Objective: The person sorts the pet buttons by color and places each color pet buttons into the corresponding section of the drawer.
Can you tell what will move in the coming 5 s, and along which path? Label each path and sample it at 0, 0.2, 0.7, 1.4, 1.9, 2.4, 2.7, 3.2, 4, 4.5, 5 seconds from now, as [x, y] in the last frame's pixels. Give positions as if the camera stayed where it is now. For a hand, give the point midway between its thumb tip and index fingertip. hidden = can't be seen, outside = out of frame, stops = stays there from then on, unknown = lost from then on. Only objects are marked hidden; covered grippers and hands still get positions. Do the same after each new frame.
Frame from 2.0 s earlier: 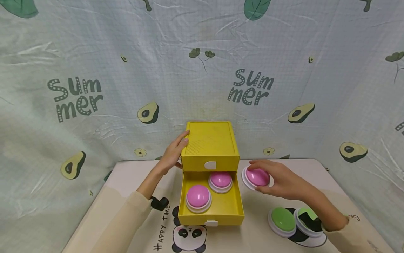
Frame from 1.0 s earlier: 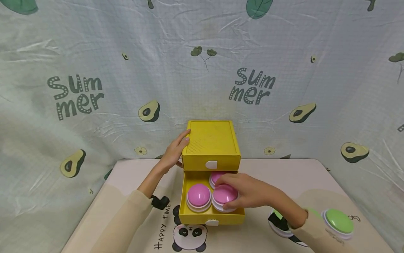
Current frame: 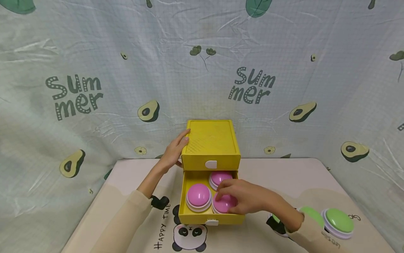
yellow drawer with white handle: [212, 200] [212, 200] [212, 200] [212, 200] [212, 200] [212, 200] [212, 200] [212, 200] [212, 198] [211, 191] [211, 186]
right hand: [219, 208] [219, 208] [219, 204] [220, 201] [219, 213] [215, 229] [214, 226] [215, 224] [216, 218] [216, 205] [214, 193]

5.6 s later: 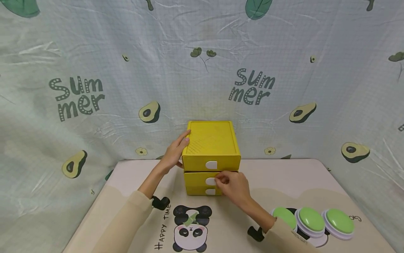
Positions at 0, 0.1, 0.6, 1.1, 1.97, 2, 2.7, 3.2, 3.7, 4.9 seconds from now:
yellow drawer with white handle: [211, 192] [211, 192] [211, 192] [211, 190] [210, 196] [210, 197] [211, 209] stops
right hand: [213, 180] [213, 179] [216, 188] [212, 192] [212, 203] [212, 204] [214, 230] [213, 235] [229, 222] [273, 221]

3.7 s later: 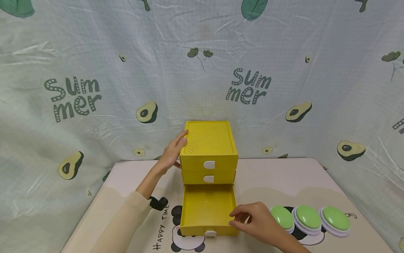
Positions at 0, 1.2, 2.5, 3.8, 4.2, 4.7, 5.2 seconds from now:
green pet button: [281, 219] [281, 220] [237, 203] [197, 216] stops
right hand: [227, 221] [271, 219] [229, 204] [190, 216] [189, 216] [213, 206] [259, 200]

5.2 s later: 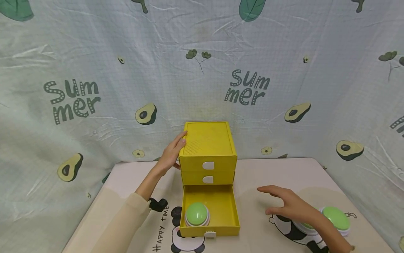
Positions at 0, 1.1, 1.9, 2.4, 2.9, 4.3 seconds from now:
green pet button: [306, 222] [306, 220] [274, 200] [238, 193] [235, 197] [219, 203]
right hand: [258, 201] [295, 217] [264, 199] [230, 195] [226, 199] [210, 205]

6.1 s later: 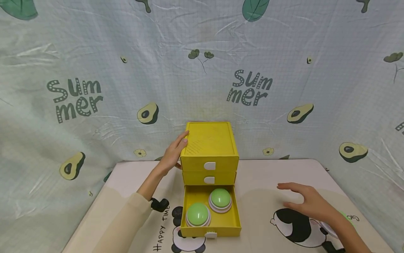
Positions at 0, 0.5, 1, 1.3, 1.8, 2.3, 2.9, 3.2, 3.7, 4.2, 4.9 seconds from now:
green pet button: [335, 223] [335, 223] [335, 222] [336, 222] [318, 213] [276, 198] [233, 203] [225, 208] [224, 212] stops
right hand: [277, 195] [310, 205] [321, 216] [322, 217] [307, 210] [267, 197] [224, 201] [217, 206] [214, 207] [215, 206] [214, 211]

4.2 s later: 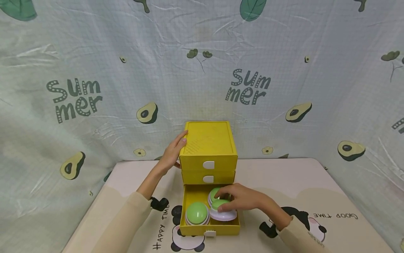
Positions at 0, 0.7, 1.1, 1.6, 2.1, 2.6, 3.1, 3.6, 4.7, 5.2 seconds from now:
yellow drawer with white handle: [210, 210] [210, 210] [210, 210] [210, 210] [210, 210] [210, 210] [210, 210] [210, 210] [209, 206] [209, 199]
right hand: [214, 205] [213, 209] [214, 212] [216, 216] [216, 216] [216, 212] [214, 225] [211, 237] [209, 223] [209, 208]

